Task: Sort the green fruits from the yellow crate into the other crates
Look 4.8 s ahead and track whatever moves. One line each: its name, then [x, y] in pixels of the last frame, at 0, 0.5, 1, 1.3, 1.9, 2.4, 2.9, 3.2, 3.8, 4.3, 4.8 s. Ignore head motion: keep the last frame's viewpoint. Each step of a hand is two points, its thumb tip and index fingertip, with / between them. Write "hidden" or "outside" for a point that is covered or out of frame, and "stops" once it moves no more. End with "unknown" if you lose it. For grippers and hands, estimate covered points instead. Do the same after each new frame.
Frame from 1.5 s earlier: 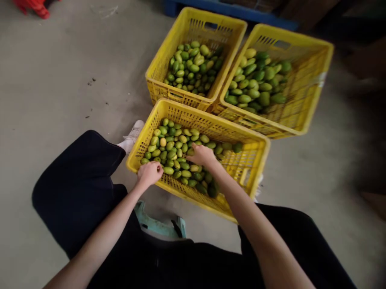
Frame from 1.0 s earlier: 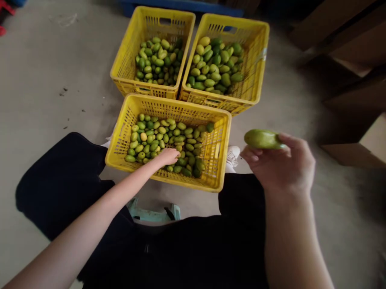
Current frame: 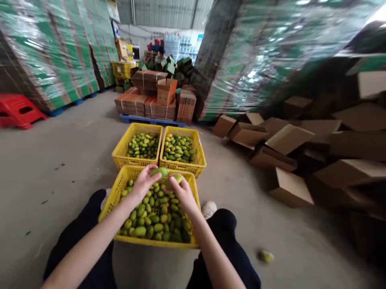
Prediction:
light green mango: [174, 180] [166, 175] [164, 170] [164, 169] [162, 175] [162, 175] [165, 176] [166, 180] stops
dark green mango: [159, 173] [155, 173] [152, 169] [153, 172] [149, 173] [148, 172] [150, 171] [146, 176] [142, 175] stops
left hand: [161, 172]/[156, 167] [156, 175]/[157, 168] [149, 167]/[152, 167] [151, 168]/[155, 169] [147, 164]/[156, 174] [145, 166]/[153, 174] [146, 167]/[155, 169] [149, 166]/[153, 174] [142, 168]/[144, 169] [136, 167]/[145, 163] [141, 169]/[144, 168]
right hand: [170, 176]/[169, 178] [158, 179]/[166, 171] [158, 175]/[166, 165] [160, 175]/[167, 167] [163, 172]/[165, 169] [164, 174]/[164, 169] [166, 176]/[164, 169] [166, 168]/[166, 174] [158, 174]/[164, 174] [164, 171]/[161, 173] [164, 170]/[162, 174]

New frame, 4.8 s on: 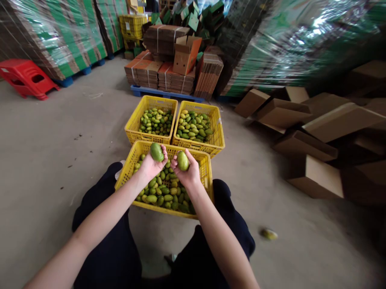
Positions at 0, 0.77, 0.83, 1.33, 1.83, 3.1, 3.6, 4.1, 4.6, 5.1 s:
light green mango: [182, 161] [177, 161] [176, 161] [172, 161] [165, 148] [165, 146] [159, 145] [168, 137] [166, 143] [173, 145]
dark green mango: [157, 152] [166, 162] [166, 162] [187, 155] [184, 149] [229, 189] [205, 168] [192, 157] [183, 149] [185, 149]
left hand: [157, 147]/[161, 145] [161, 151]/[167, 144] [161, 151]/[167, 144] [173, 154]/[176, 152] [172, 154]/[166, 142] [162, 143]/[167, 141] [158, 143]/[161, 141] [165, 139]/[168, 133] [162, 143]/[165, 135] [168, 144]/[172, 136]
right hand: [183, 149]/[180, 154] [156, 164]/[166, 149] [157, 163]/[166, 149] [191, 149]/[187, 148] [180, 156]/[186, 138] [219, 206]/[238, 176] unknown

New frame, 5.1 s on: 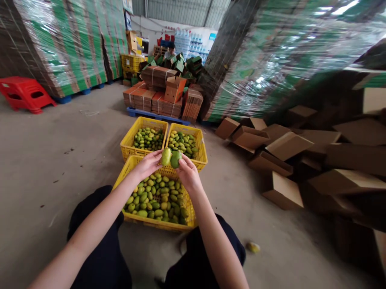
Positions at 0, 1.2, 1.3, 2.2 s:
light green mango: [166, 157] [160, 166] [160, 166] [155, 165]
dark green mango: [176, 159] [174, 167] [173, 167] [169, 169]
left hand: [162, 156]/[165, 150] [158, 158]/[161, 154] [156, 158]/[160, 154] [152, 157]/[155, 150]

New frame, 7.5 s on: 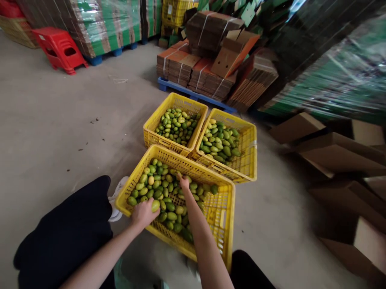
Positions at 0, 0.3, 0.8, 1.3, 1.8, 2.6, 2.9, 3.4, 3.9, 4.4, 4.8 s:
large yellowish mango: [155, 206] [157, 201] [181, 179] [210, 184] [210, 183] [213, 197] [200, 196] [194, 182] [189, 185] [184, 182] [185, 183]
small yellow-green mango: [179, 176] [182, 182] [225, 202] [237, 215] [246, 208] [240, 215] [222, 212] [223, 198] [224, 205] [225, 209] [221, 203]
left hand: [159, 209]/[153, 205] [160, 205]/[154, 199] [189, 189]/[185, 177] [212, 182]/[211, 176] [216, 184]/[212, 168] [215, 218]/[225, 190] [213, 183]/[212, 193] [196, 167]/[205, 171] [200, 168]/[202, 175] [191, 164]/[196, 173] [192, 166]/[197, 174]
right hand: [177, 173]/[176, 175] [182, 184]/[183, 183] [232, 208]/[226, 199] [245, 219]/[231, 209] [245, 206]/[232, 198] [225, 219]/[247, 208] [231, 212]/[222, 208] [231, 199]/[221, 181] [234, 187]/[221, 190] [225, 191]/[223, 195] [222, 184]/[220, 188]

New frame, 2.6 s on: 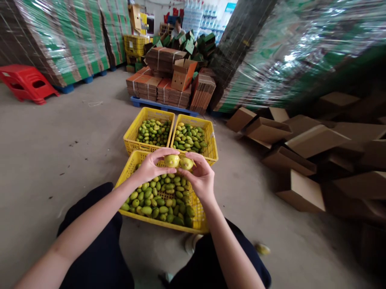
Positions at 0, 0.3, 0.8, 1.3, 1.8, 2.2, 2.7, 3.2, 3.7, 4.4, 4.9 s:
large yellowish mango: [172, 161] [166, 164] [163, 160] [162, 163] [158, 163] [159, 164] [161, 167] [163, 170] [177, 169] [179, 165] [180, 168]
small yellow-green mango: [186, 164] [179, 168] [181, 163] [183, 168] [183, 168] [183, 169] [174, 167] [165, 166] [155, 164] [155, 162] [157, 159]
left hand: [176, 172]/[177, 154] [170, 153]/[174, 161] [163, 149]/[169, 151] [166, 150]/[168, 154] [161, 150]/[164, 154] [162, 151]/[165, 155] [161, 156]/[166, 154] [161, 158]/[167, 160] [155, 147]/[161, 162] [154, 154]/[157, 154] [158, 156]/[162, 155]
right hand: [180, 170]/[188, 158] [180, 163]/[180, 168] [183, 160]/[179, 154] [185, 154]/[181, 160] [179, 156]/[182, 162] [180, 156]/[181, 160] [175, 156]/[172, 156] [154, 169]/[159, 161] [166, 179]/[169, 163] [179, 155]/[177, 160] [182, 157]/[177, 160]

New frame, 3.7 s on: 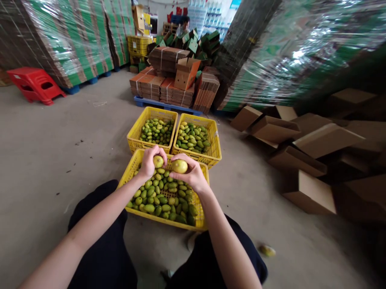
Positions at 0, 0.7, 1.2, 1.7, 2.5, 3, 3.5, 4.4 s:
large yellowish mango: [179, 166] [181, 164] [183, 166] [184, 166] [184, 165] [184, 166] [179, 163] [181, 156]
small yellow-green mango: [158, 161] [158, 160] [160, 157] [164, 156] [164, 158] [161, 159] [163, 157] [169, 151]
left hand: [158, 145]/[164, 160] [157, 153]/[160, 153] [161, 154]/[164, 153] [165, 150]/[170, 150] [166, 149]/[171, 153] [163, 153]/[170, 153] [162, 153]/[167, 153] [175, 158]/[172, 145]
right hand: [169, 176]/[172, 160] [182, 153]/[179, 158] [185, 156]/[180, 158] [187, 152]/[178, 157] [186, 151]/[179, 157] [185, 155]/[182, 158] [180, 157]/[178, 158] [176, 162]/[184, 151]

